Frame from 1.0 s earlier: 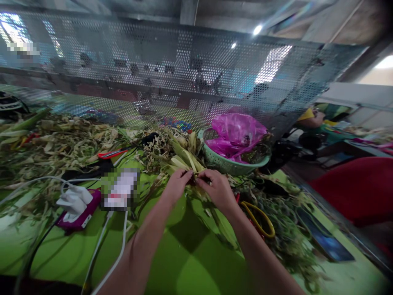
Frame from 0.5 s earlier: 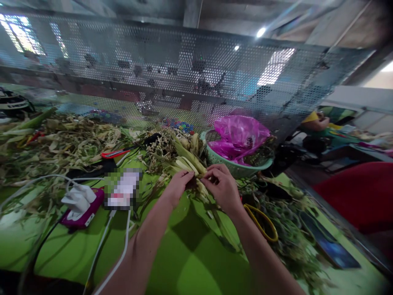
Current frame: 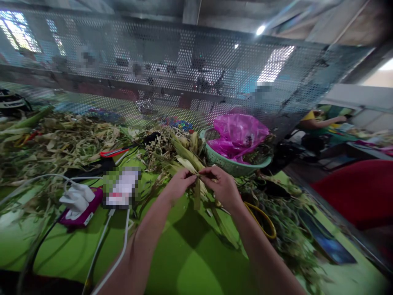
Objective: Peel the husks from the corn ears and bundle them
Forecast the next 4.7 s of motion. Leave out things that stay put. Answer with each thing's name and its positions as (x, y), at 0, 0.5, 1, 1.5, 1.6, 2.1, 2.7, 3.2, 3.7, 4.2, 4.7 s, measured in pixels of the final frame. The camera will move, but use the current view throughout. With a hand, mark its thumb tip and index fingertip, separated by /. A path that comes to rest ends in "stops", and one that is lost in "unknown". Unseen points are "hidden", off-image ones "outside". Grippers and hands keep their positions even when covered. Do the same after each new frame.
left hand: (202, 177)/(201, 176) (204, 178)/(204, 175) (202, 182)/(203, 185) (198, 171)/(195, 172) (198, 171)/(196, 171) (202, 175)/(201, 176) (197, 172)/(197, 171) (198, 172)/(198, 173) (198, 178)/(197, 183) (201, 179)/(202, 180) (202, 181)/(202, 183)
right hand: (202, 177)/(200, 173) (202, 175)/(201, 176) (204, 175)/(204, 176) (202, 176)/(201, 176) (202, 175)/(202, 175) (204, 175)/(203, 176) (198, 176)/(199, 180) (211, 170)/(211, 172) (203, 177)/(200, 176) stops

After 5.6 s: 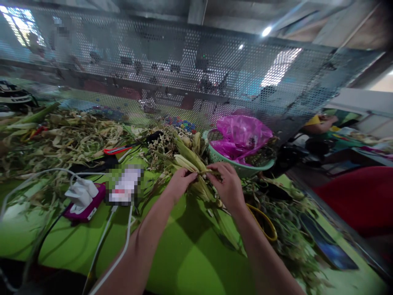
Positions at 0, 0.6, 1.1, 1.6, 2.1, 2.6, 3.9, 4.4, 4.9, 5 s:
right hand: (209, 173)/(208, 170) (199, 179)/(198, 179) (201, 177)/(199, 169) (206, 176)/(206, 176) (206, 177)/(203, 179) (201, 182)/(195, 181) (202, 174)/(203, 172) (203, 173)/(205, 171) (203, 177)/(200, 178) (205, 175)/(202, 177)

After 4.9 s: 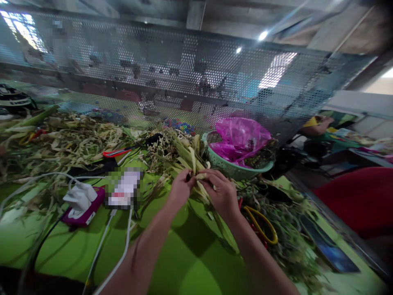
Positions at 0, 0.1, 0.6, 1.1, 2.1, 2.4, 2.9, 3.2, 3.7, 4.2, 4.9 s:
left hand: (198, 177)/(197, 178) (201, 180)/(202, 181) (204, 179)/(205, 181) (207, 181)/(206, 182) (204, 183)/(202, 185) (203, 183)/(201, 186) (205, 183)/(199, 181) (209, 189)/(198, 184) (199, 174)/(191, 174) (196, 171)/(190, 171) (197, 170)/(196, 170)
right hand: (203, 179)/(199, 181) (204, 178)/(202, 180) (207, 174)/(210, 175) (216, 172)/(217, 171) (205, 178)/(205, 179) (204, 177)/(203, 178) (204, 179)/(197, 178) (202, 182)/(197, 181) (198, 182)/(200, 181) (198, 182)/(195, 181) (199, 184)/(198, 186)

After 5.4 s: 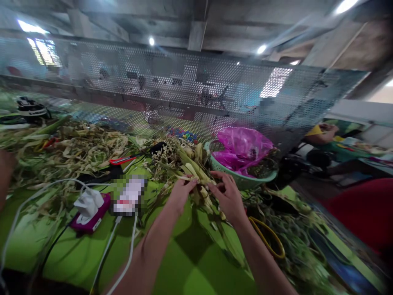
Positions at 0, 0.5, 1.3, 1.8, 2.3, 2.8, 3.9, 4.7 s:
pale corn husk strip: (201, 183) (203, 186) (211, 187) (212, 190) (204, 182) (200, 181) (201, 183) (206, 183)
left hand: (199, 178)/(197, 179) (204, 182)/(202, 186) (214, 193)/(207, 198) (222, 205)/(212, 209) (204, 183)/(203, 183) (202, 181)/(201, 179) (200, 180)/(200, 183) (206, 185)/(203, 185)
right hand: (208, 183)/(208, 177) (209, 184)/(210, 186) (216, 181)/(220, 181) (213, 183)/(213, 185) (209, 184)/(209, 190) (202, 191)/(205, 195) (206, 186)/(204, 183) (214, 183)/(213, 180)

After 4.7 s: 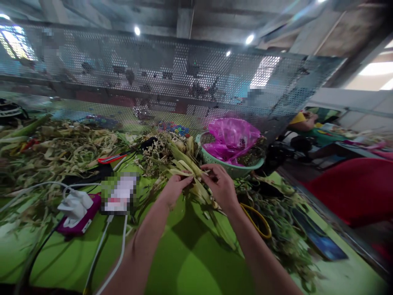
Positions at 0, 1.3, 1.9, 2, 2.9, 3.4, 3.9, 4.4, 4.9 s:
pale corn husk strip: (196, 175) (197, 176) (196, 177) (198, 176) (195, 178) (197, 178) (200, 183) (194, 177) (193, 176)
left hand: (197, 177)/(194, 176) (200, 178)/(198, 179) (195, 181)/(196, 180) (199, 180)/(200, 179) (195, 181)/(197, 181) (199, 180)/(196, 182) (204, 186)/(202, 187) (196, 176)/(193, 179) (195, 176)/(192, 178)
right hand: (204, 173)/(203, 171) (201, 173)/(201, 174) (199, 176)/(200, 179) (201, 174)/(201, 178) (197, 177)/(195, 176) (199, 175)/(200, 176) (199, 177)/(202, 178) (196, 178)/(199, 181) (198, 176)/(198, 177)

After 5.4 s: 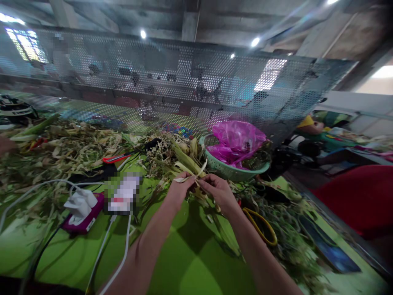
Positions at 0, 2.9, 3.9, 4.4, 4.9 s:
pale corn husk strip: (196, 178) (182, 175) (202, 177) (203, 179) (202, 181)
right hand: (200, 180)/(201, 183) (185, 178)/(184, 173) (206, 180)/(204, 180) (208, 181)/(209, 182) (206, 186)/(203, 186)

